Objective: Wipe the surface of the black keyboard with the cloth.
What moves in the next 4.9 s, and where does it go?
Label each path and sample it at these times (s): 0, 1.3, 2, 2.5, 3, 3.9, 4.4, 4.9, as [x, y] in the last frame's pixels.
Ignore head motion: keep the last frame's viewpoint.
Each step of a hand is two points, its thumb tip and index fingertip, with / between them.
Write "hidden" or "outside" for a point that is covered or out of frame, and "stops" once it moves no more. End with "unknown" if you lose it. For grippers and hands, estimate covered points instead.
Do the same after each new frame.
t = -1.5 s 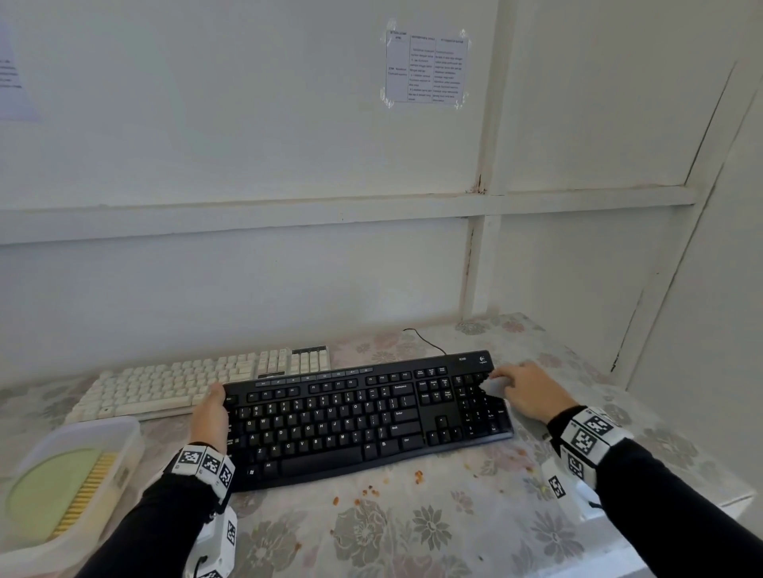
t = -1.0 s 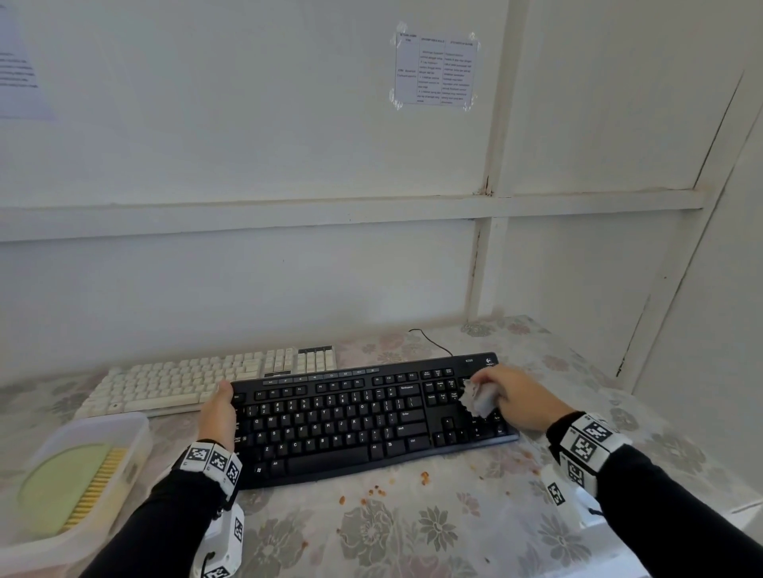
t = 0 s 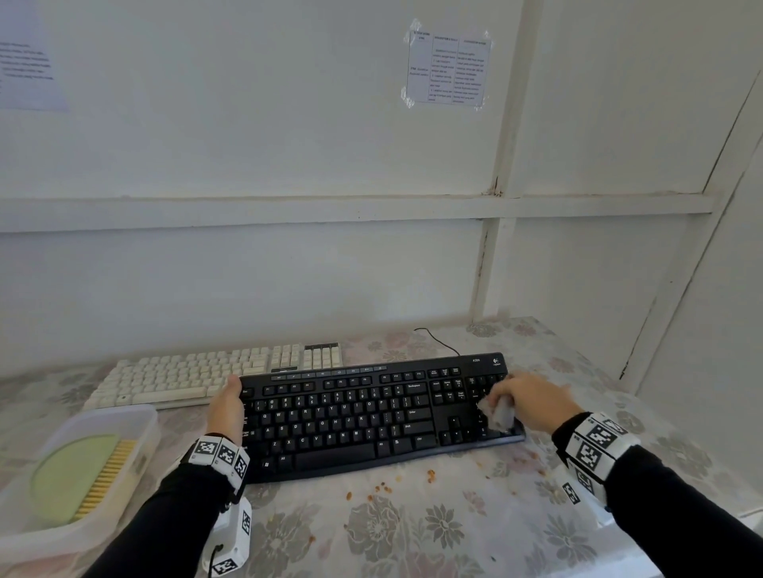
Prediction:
small grey cloth: [497, 412] [299, 403] [334, 372] [263, 389] [418, 369] [252, 408] [339, 407] [488, 388]
left hand: [229, 374]/[238, 388] [232, 371]/[246, 387] [232, 373]/[243, 390] [232, 373]/[261, 388] [233, 376]/[242, 394] [240, 384]/[265, 392] [238, 381]/[261, 392] [237, 384]/[243, 400]
right hand: [506, 400]/[491, 412] [306, 396]/[293, 388] [338, 365]/[332, 366] [277, 378]/[265, 376] [433, 361]/[415, 367] [264, 416]/[248, 400] [352, 406]/[336, 399] [511, 383]/[497, 402]

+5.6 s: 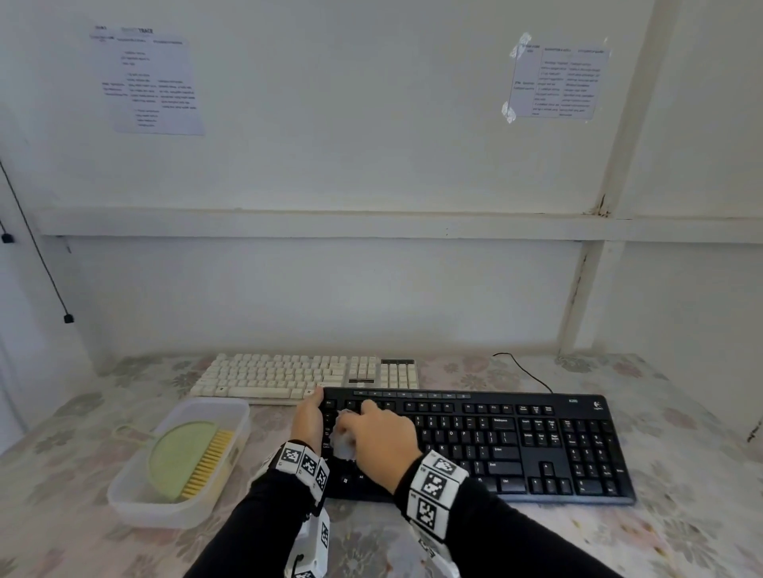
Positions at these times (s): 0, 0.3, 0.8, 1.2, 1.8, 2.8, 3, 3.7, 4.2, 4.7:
black keyboard: [471, 445] [471, 444] [465, 444] [465, 443] [469, 444] [462, 446] [459, 446] [454, 447] [467, 452] [464, 453]
small grey cloth: [342, 441] [368, 461] [503, 455] [605, 452] [345, 452] [581, 477] [615, 474] [612, 480] [403, 436] [453, 480]
left hand: [322, 387]/[340, 402] [322, 389]/[341, 402] [321, 387]/[330, 402] [320, 384]/[329, 398] [322, 388]/[347, 409] [325, 387]/[347, 407] [321, 384]/[339, 406] [334, 402]/[342, 413] [352, 487]/[344, 429] [340, 512]/[325, 418]
right hand: [364, 445]/[344, 421] [394, 463]/[368, 451] [513, 447]/[505, 454] [615, 441]/[609, 454] [363, 460]/[337, 442] [594, 475]/[581, 480] [635, 473]/[623, 485] [616, 470]/[605, 476] [420, 437]/[399, 427] [463, 475]/[447, 489]

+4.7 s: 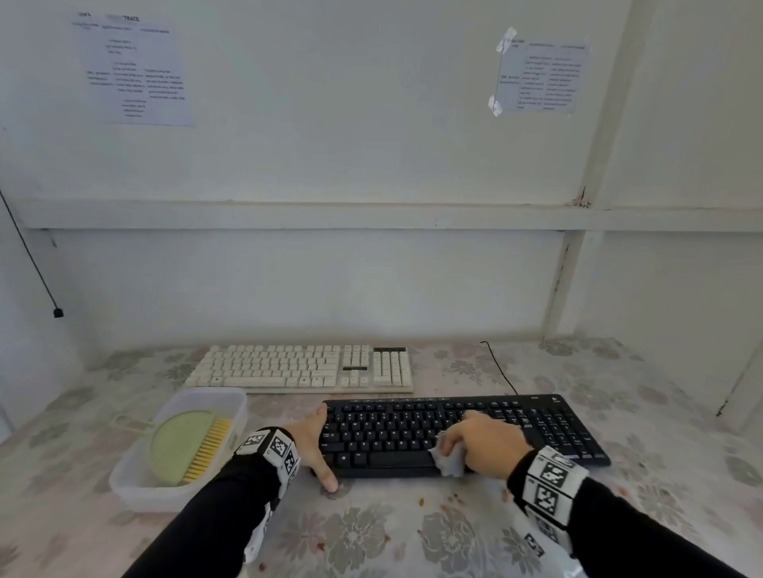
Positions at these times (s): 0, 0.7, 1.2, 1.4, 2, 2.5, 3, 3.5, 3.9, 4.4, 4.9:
small grey cloth: [447, 456] [574, 445] [447, 381] [328, 369] [227, 400] [237, 405] [215, 433] [207, 431] stops
left hand: [340, 490]/[322, 404] [334, 490]/[321, 405] [320, 467]/[323, 405] [253, 416]/[250, 366] [126, 480]/[139, 428] [127, 503]/[172, 440] [139, 502]/[167, 458] [200, 424]/[131, 412] [365, 449]/[331, 406] [366, 478]/[321, 406] [351, 492]/[327, 416]
right hand: [456, 451]/[442, 464] [579, 446]/[584, 455] [440, 383]/[435, 380] [326, 380]/[319, 356] [188, 434]/[210, 406] [190, 443]/[209, 417] [189, 445]/[203, 432] [367, 414]/[369, 407] [491, 441]/[521, 404] [558, 486]/[563, 419] unknown

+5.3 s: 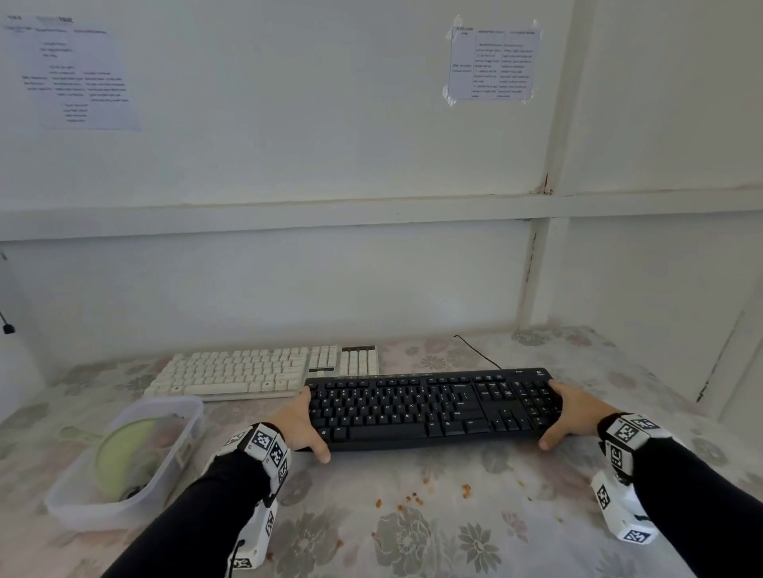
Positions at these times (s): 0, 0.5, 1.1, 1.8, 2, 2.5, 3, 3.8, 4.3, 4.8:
black keyboard: [434, 409] [488, 375] [480, 373] [481, 371] [495, 369] [505, 356] stops
clear plastic tub with green dustpan and brush: [129, 462] [129, 462] [129, 462] [129, 462] [129, 462] [129, 462] [129, 462] [129, 462] [159, 456] [138, 448]
left hand: [328, 451]/[302, 386] [415, 393]/[381, 344] [421, 384]/[389, 343] [427, 385]/[395, 355] [402, 367]/[387, 346] [333, 381]/[340, 384] [288, 397]/[290, 390] [23, 451]/[26, 423] [76, 535]/[114, 439] [49, 521]/[86, 446]

